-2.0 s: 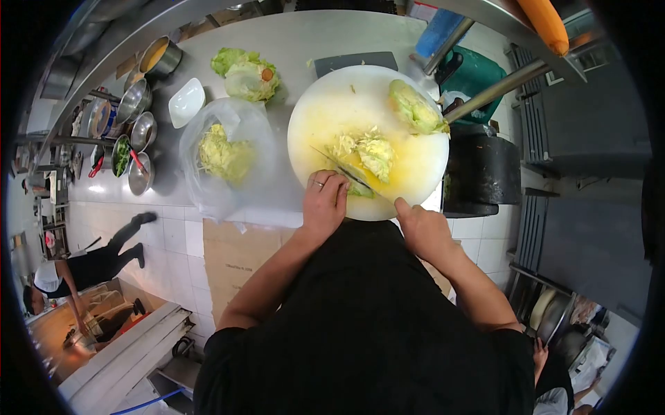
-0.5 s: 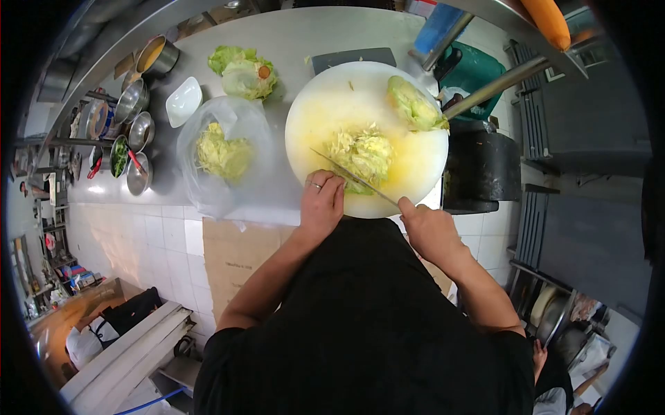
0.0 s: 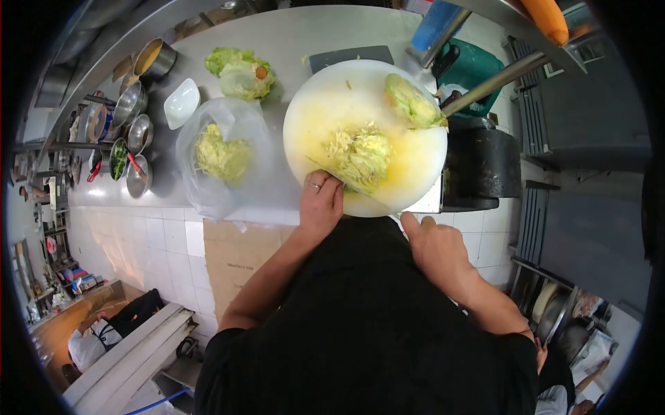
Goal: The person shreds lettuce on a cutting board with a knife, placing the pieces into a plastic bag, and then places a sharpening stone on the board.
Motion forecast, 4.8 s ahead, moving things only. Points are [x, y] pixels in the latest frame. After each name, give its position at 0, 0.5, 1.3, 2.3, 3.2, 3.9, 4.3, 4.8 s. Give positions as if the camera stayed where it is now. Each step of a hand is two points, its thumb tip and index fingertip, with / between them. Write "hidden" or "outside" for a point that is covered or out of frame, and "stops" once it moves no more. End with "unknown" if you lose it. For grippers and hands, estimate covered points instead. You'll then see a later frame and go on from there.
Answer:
red-handled kitchen knife: [368, 196] [366, 191] [363, 188] [380, 197] [388, 180] [385, 161] [389, 167] [380, 187]
left hand: [339, 186]/[340, 181] [338, 187]/[340, 182] [338, 188]/[339, 184] [346, 187]/[345, 184] [366, 192]/[322, 150] [375, 188]/[314, 155] [380, 191]/[321, 136] [385, 165]/[368, 134]
right hand: [419, 234]/[416, 226] [406, 223]/[403, 216] [409, 220]/[407, 213] [416, 226]/[414, 217] [429, 214]/[426, 203] [421, 189]/[419, 178] [430, 198]/[428, 186] [380, 211]/[382, 205]

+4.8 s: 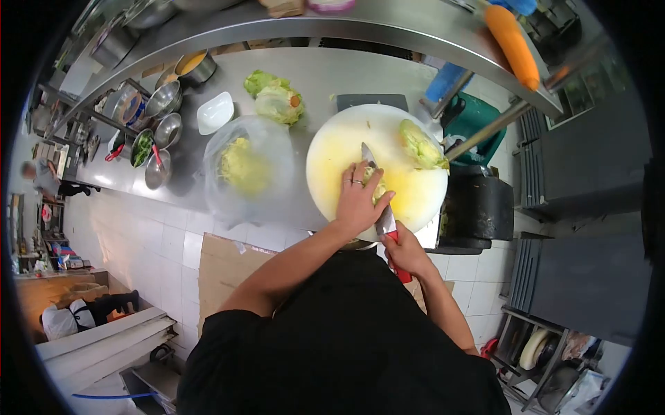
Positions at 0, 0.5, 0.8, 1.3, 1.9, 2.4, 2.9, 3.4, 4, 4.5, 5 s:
red-handled kitchen knife: [386, 216] [274, 194] [284, 177] [293, 203] [350, 217] [454, 234] [437, 235] [437, 233] [437, 230] [445, 232] [425, 214]
shredded lettuce pile: [372, 184] [245, 164] [257, 161] [242, 160] stops
lettuce wedge: [420, 145] [420, 145] [420, 145] [420, 145] [420, 145] [423, 149] [319, 88] [317, 104] stops
dark gray sharpening stone: [372, 101] [372, 101] [372, 101] [372, 101] [372, 101] [372, 101] [372, 101] [381, 102] [377, 93] [378, 158] [377, 161]
left hand: [392, 197]/[381, 169] [252, 160]/[241, 151] [262, 145]/[254, 137] [271, 185]/[263, 156] [283, 166]/[277, 140] [412, 129]/[393, 120] [313, 82]/[304, 69] [352, 109]/[361, 90] [364, 98]/[357, 101] [393, 199]/[383, 152] [362, 176]/[350, 169]
right hand: [383, 237]/[385, 233] [276, 208]/[285, 199] [286, 189]/[293, 191] [297, 214]/[300, 212] [363, 246]/[369, 255] [445, 262]/[450, 268] [423, 262]/[428, 267] [423, 262]/[429, 267] [421, 262]/[427, 266] [430, 262]/[431, 266] [421, 260]/[427, 255]

